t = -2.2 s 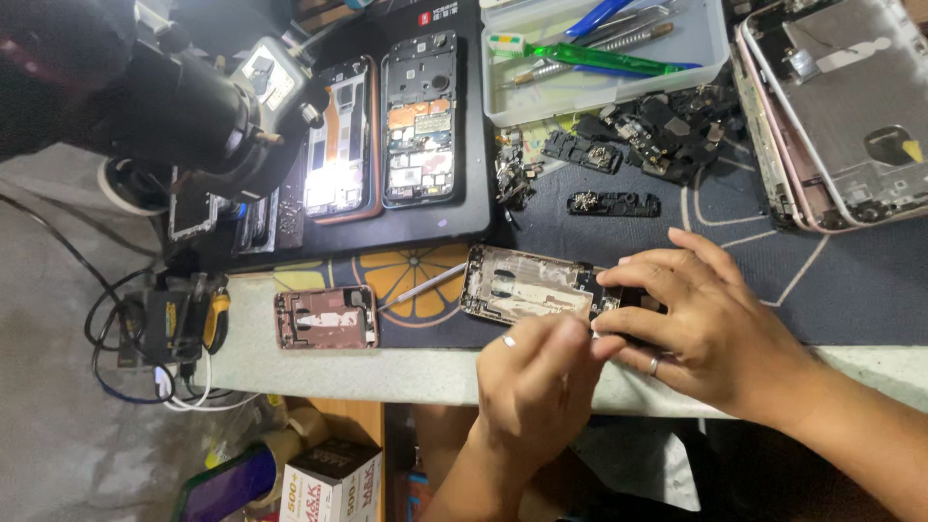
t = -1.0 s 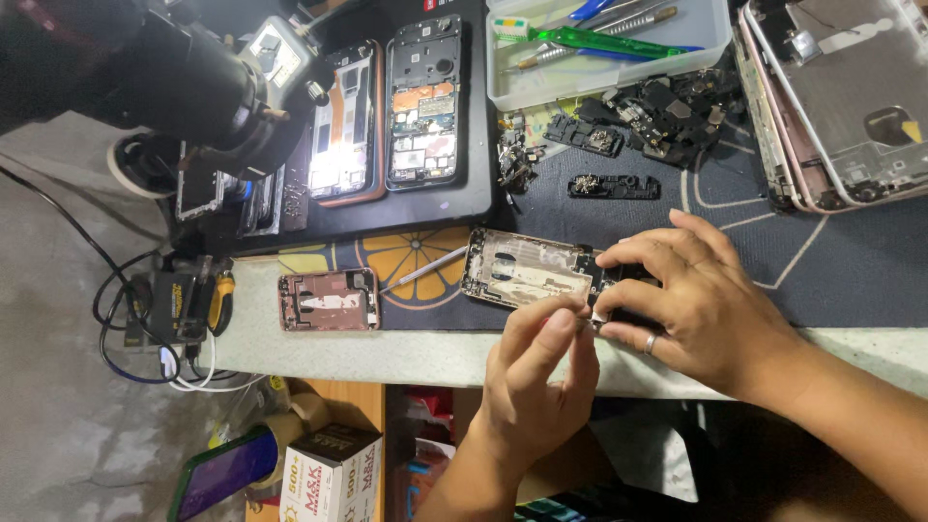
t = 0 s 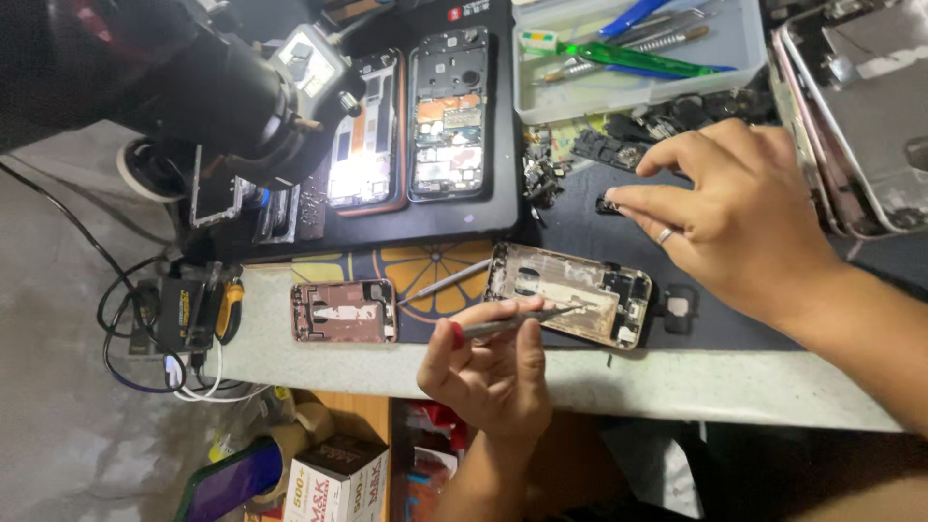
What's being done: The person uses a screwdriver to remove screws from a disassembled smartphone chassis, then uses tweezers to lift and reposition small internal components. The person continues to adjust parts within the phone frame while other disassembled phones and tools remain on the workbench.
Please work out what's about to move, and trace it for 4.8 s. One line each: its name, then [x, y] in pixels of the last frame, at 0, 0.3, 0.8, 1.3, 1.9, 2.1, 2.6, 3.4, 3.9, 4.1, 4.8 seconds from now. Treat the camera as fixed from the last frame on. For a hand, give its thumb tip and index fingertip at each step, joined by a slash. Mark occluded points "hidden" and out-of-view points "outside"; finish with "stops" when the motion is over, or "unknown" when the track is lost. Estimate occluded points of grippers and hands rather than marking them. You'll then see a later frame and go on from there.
red-capped precision screwdriver: [510, 322] [511, 323] [545, 322] [544, 300] [542, 302] [544, 302] [546, 303] [544, 297] [532, 306] [531, 304] [573, 337]
left hand: [529, 333]/[445, 329] [531, 332]/[449, 319] [572, 334]/[509, 308] [555, 310]/[499, 271] [552, 307]/[495, 274] [553, 308]/[502, 278] [554, 307]/[502, 277] [554, 299]/[503, 267] [539, 309]/[485, 278] [538, 309]/[486, 278] [587, 343]/[543, 339]
right hand: [636, 223]/[624, 206] [635, 231]/[629, 205] [628, 368]/[636, 311] [624, 360]/[636, 310] [633, 363]/[648, 291] [628, 364]/[649, 293] [626, 363]/[646, 295] [626, 358]/[634, 319] [626, 360]/[635, 320] [627, 359]/[634, 318] [625, 357]/[627, 322]

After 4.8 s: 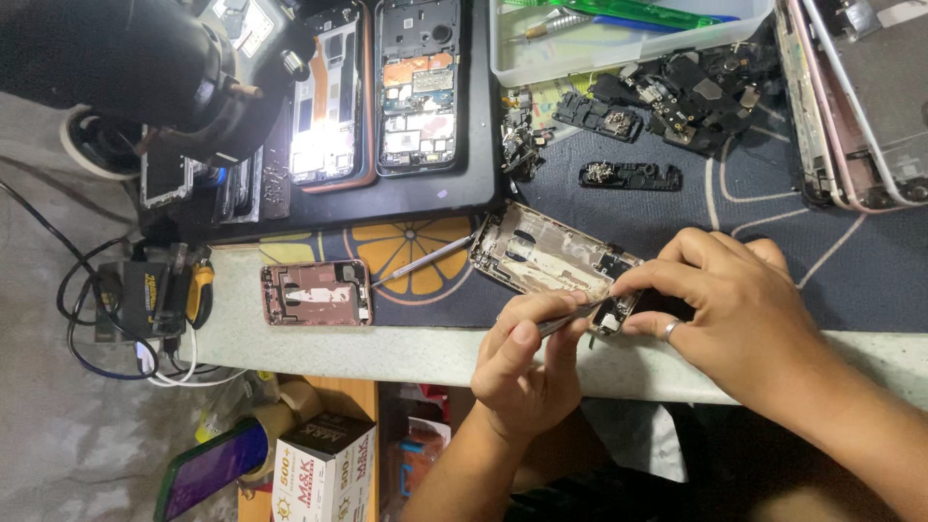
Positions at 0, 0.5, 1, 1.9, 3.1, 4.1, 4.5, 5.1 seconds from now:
red-capped precision screwdriver: [560, 320] [600, 339] [622, 308] [638, 292] [626, 308] [538, 303] [509, 294] [521, 305]
left hand: [577, 322]/[524, 328] [612, 349]/[627, 343] [624, 330]/[650, 304] [642, 322]/[654, 295] [626, 318]/[620, 294] [564, 302]/[481, 295] [516, 297]/[437, 261] [538, 310]/[461, 301]
right hand: [619, 331]/[621, 292] [627, 325]/[626, 295] [633, 328]/[630, 291] [633, 328]/[640, 285] [631, 335]/[627, 283] [642, 303]/[639, 286] [626, 205]/[623, 185] [620, 361]/[645, 227]

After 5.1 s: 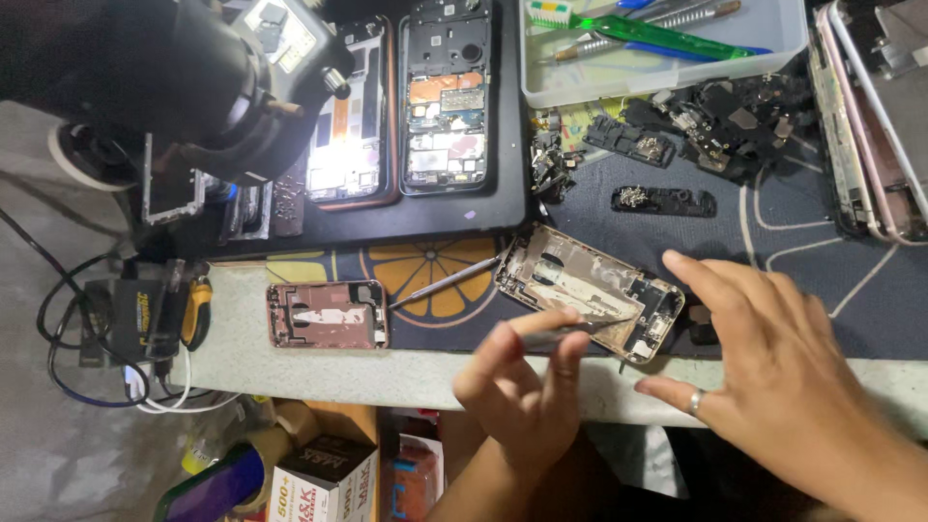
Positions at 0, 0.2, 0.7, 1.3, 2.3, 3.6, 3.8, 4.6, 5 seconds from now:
red-capped precision screwdriver: [563, 332] [587, 348] [596, 341] [556, 339] [600, 380] [648, 384] [651, 380] [613, 369] [624, 362]
left hand: [575, 337]/[505, 328] [606, 349]/[550, 357] [604, 346]/[546, 353] [569, 345]/[500, 326] [617, 371]/[602, 383] [668, 396]/[696, 389] [673, 398]/[705, 381] [661, 364]/[661, 353] [639, 371]/[663, 353]
right hand: [651, 387]/[682, 256] [646, 370]/[688, 261] [646, 376]/[700, 253] [647, 362]/[657, 296] [637, 368]/[642, 311] [646, 371]/[641, 313] [654, 369]/[639, 321] [638, 372]/[636, 319] [639, 368]/[635, 318]

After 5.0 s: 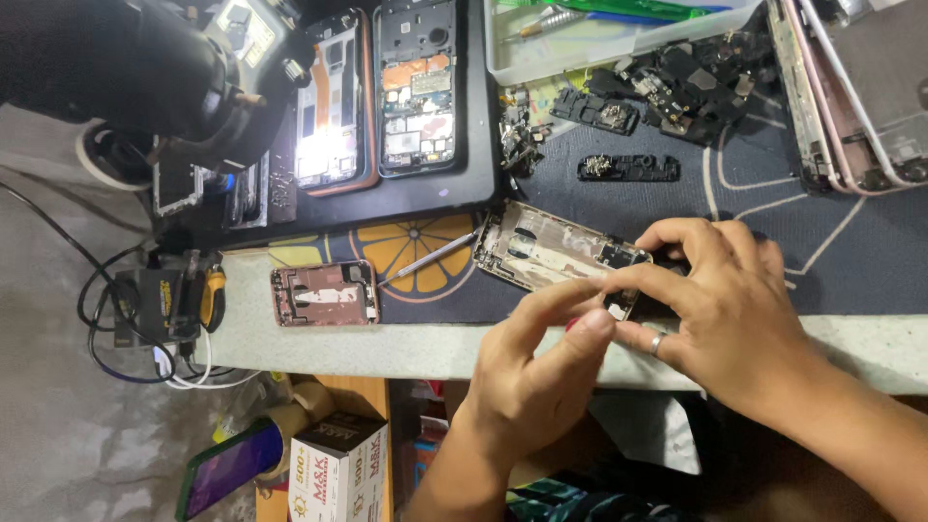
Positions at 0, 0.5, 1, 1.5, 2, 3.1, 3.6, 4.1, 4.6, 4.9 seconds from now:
red-capped precision screwdriver: [580, 322] [587, 314] [516, 295] [515, 292] [510, 289] [516, 272] [506, 279] [507, 278] [508, 279] [520, 282]
small silver metal bracket: hidden hidden hidden hidden hidden [626, 293] [588, 222] [548, 146] hidden hidden
left hand: [603, 332]/[607, 309] [617, 326]/[594, 305] [514, 303]/[453, 275] [502, 295]/[444, 272] [503, 288]/[443, 270] [498, 268]/[455, 242] [481, 268]/[440, 242] [483, 269]/[444, 244] [496, 270]/[452, 244] [509, 272]/[466, 247]
right hand: [618, 333]/[613, 284] [616, 334]/[615, 286] [614, 335]/[612, 285] [639, 239]/[649, 210] [639, 218]/[637, 184] [617, 332]/[615, 282] [650, 327]/[610, 304] [585, 128]/[562, 122] [620, 176]/[597, 155] [645, 337]/[629, 270]

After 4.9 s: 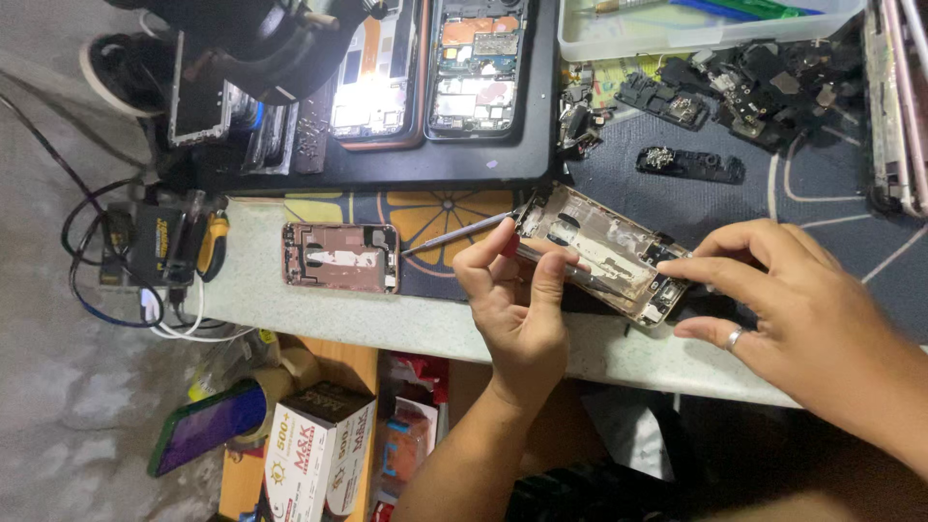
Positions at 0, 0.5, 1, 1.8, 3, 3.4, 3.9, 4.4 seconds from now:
gold phone chassis: [603, 255] [612, 270] [693, 316] [775, 305] [784, 278] stops
red-capped precision screwdriver: [566, 268] [519, 254] [675, 254] [611, 264] [622, 189] [628, 187] stops
left hand: [556, 256]/[514, 226] [534, 273]/[494, 236] [662, 286]/[630, 278] [624, 178]/[661, 229] [654, 194]/[643, 188] [657, 189]/[627, 203] [654, 186]/[617, 206] [660, 179]/[625, 192]
right hand: [679, 338]/[670, 270] [681, 337]/[686, 254] [765, 342]/[739, 260] [794, 274]/[759, 223] [834, 260]/[786, 216] [842, 255]/[794, 211] [845, 264]/[795, 217] [834, 267]/[792, 216]

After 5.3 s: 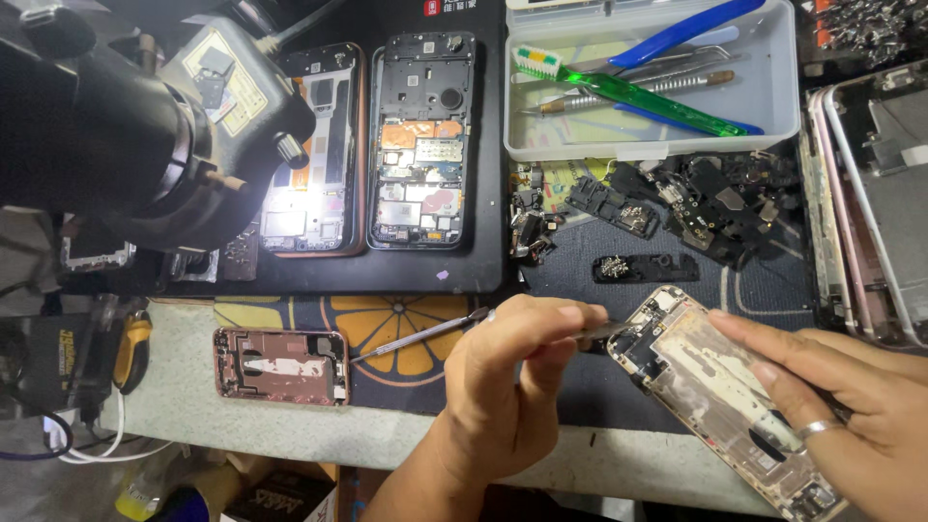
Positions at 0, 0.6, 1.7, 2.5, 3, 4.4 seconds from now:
gold phone chassis: [721, 402] [720, 401] [716, 401] [707, 395] [706, 403] [634, 436]
red-capped precision screwdriver: [583, 335] [584, 332] [597, 341] [572, 343] [584, 355] [639, 371]
left hand: [562, 339]/[552, 316] [574, 324]/[558, 303] [586, 374]/[594, 369] [602, 364]/[576, 327] [590, 368]/[588, 336] [667, 410]/[718, 380]
right hand: [761, 372]/[721, 317] [756, 373]/[724, 321] [762, 377]/[722, 322] [742, 372]/[711, 322] [740, 376]/[703, 324] [669, 390]/[678, 353]

